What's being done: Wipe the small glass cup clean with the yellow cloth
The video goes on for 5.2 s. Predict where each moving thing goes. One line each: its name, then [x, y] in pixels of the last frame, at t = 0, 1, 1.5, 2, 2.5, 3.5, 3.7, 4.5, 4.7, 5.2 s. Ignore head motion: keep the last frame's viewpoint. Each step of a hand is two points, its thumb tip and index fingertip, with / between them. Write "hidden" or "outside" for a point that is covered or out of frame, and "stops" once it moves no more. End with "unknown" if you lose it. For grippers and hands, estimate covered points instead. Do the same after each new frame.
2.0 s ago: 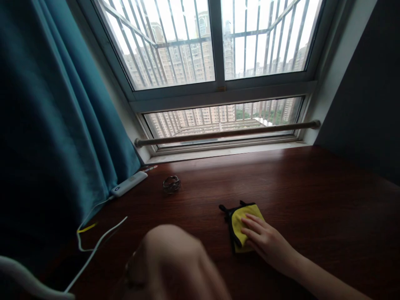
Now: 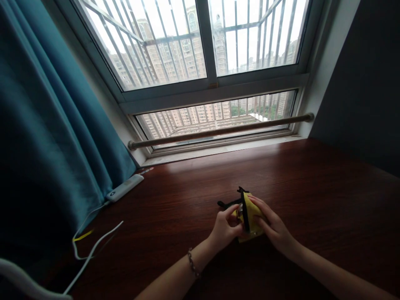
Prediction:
yellow cloth with black trim: [250, 217] [255, 240] [255, 242] [255, 246] [255, 250] [257, 253] stops
small glass cup: [240, 214] [254, 218] [252, 222] [256, 220] [251, 224] [246, 223] [247, 221] [249, 222] [248, 219] [251, 222]
left hand: [248, 225]/[243, 207] [254, 237]/[248, 205] [254, 242]/[247, 209] [257, 244]/[245, 204] [254, 248]/[248, 204] [248, 232]/[249, 206] [252, 241]/[243, 200] [257, 251]/[243, 200] [255, 240]/[239, 201] [252, 240]/[246, 203]
right hand: [257, 216]/[250, 198] [256, 212]/[256, 215] [255, 217]/[253, 215] [257, 215]/[255, 215] [253, 222]/[250, 217] [252, 222]/[250, 219] [253, 216]/[251, 219] [252, 217]/[251, 222] [253, 214]/[253, 223] [253, 219]/[250, 220]

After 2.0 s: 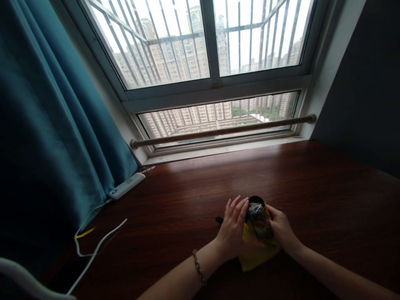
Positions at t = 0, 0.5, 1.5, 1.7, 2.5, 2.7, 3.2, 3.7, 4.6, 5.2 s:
yellow cloth with black trim: [257, 246] [257, 250] [259, 252] [259, 254] [260, 255] [260, 255] [258, 254] [259, 257] [261, 250] [256, 220]
small glass cup: [259, 219] [254, 223] [250, 222] [250, 220] [252, 221] [251, 219] [255, 221] [253, 222] [251, 219] [242, 214]
left hand: [259, 244]/[248, 203] [257, 248]/[250, 204] [251, 232]/[251, 206] [255, 241]/[245, 200] [259, 250]/[246, 200] [257, 240]/[242, 201] [255, 240]/[249, 203] [259, 252]/[248, 203] [259, 242]/[244, 202] [252, 232]/[241, 202]
right hand: [259, 215]/[257, 215] [255, 222]/[252, 217] [254, 221]/[252, 219] [255, 215]/[253, 219] [254, 217]/[253, 222] [256, 214]/[255, 223] [256, 219]/[252, 220] [255, 217]/[253, 222] [259, 211]/[256, 217] [264, 219]/[254, 207]

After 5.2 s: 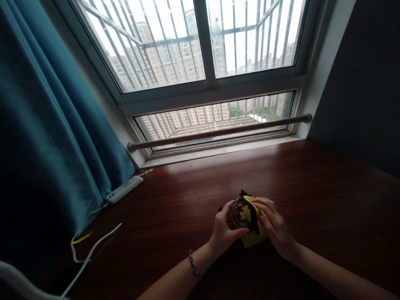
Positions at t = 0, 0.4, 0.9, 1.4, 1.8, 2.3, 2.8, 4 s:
yellow cloth with black trim: [252, 221] [250, 223] [249, 224] [247, 226] [251, 234] [246, 234] [252, 236] [244, 224]
small glass cup: [238, 215] [237, 217] [238, 219] [236, 224] [240, 224] [237, 221] [240, 219] hidden
left hand: [249, 233]/[238, 203] [251, 236]/[238, 202] [242, 225]/[243, 211] [232, 209]/[243, 217] [237, 213]/[243, 219] [235, 210]/[240, 217] [232, 207]/[243, 213] [245, 225]/[248, 211]
right hand: [261, 219]/[251, 208] [259, 233]/[242, 220] [258, 236]/[246, 231] [249, 243]/[241, 232] [257, 222]/[244, 224] [247, 235]/[237, 225] [250, 230]/[249, 228] [250, 229]/[242, 208]

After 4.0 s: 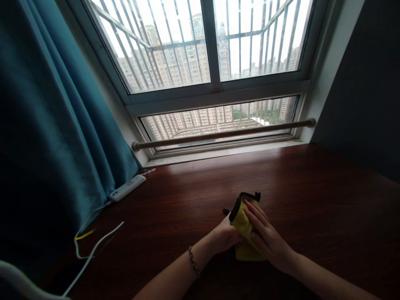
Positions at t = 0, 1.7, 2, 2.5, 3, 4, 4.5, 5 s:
yellow cloth with black trim: [246, 227] [247, 237] [247, 238] [247, 237] [248, 234] [255, 235] [246, 244] [247, 230]
small glass cup: hidden [232, 213] [231, 212] [231, 211] [235, 216] [243, 226] [230, 209] [233, 209]
left hand: [247, 228]/[250, 214] [223, 204]/[238, 208] [223, 203]/[237, 206] [234, 212]/[231, 205] [250, 237]/[235, 207] [259, 256]/[236, 213] [240, 217]/[225, 198] [247, 228]/[230, 198]
right hand: [252, 232]/[244, 210] [249, 231]/[242, 227] [251, 231]/[241, 223] [255, 228]/[246, 214] [254, 230]/[247, 213] [254, 221]/[247, 222] [251, 234]/[248, 239] [255, 230]/[246, 217]

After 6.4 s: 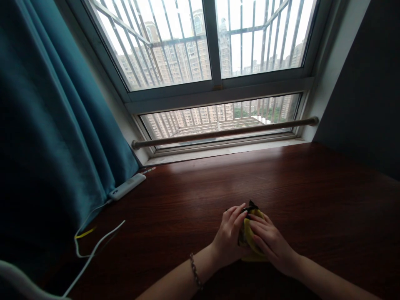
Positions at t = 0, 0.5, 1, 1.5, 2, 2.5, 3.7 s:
yellow cloth with black trim: [251, 234] [254, 240] [257, 231] [258, 233] [257, 227] [251, 227] [378, 220]
small glass cup: [242, 229] [242, 219] [221, 201] [213, 195] [212, 197] [215, 198] [224, 204]
left hand: [252, 245]/[246, 214] [249, 239]/[252, 222] [230, 205]/[211, 189] [220, 198]/[203, 186] [219, 197]/[203, 187] [220, 198]/[204, 187] [233, 212]/[216, 191]
right hand: [253, 238]/[243, 227] [254, 234]/[252, 240] [292, 187]/[276, 190] [274, 202]/[277, 195] [258, 237]/[246, 227] [239, 241]/[236, 220] [371, 222]/[364, 202]

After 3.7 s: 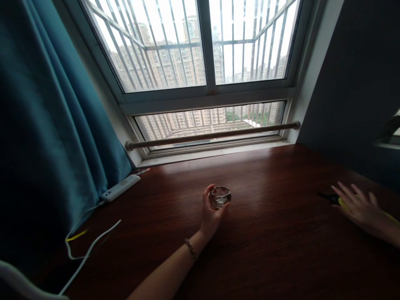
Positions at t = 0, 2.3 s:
left hand: [228, 204]/[212, 186] [240, 218]/[236, 199]

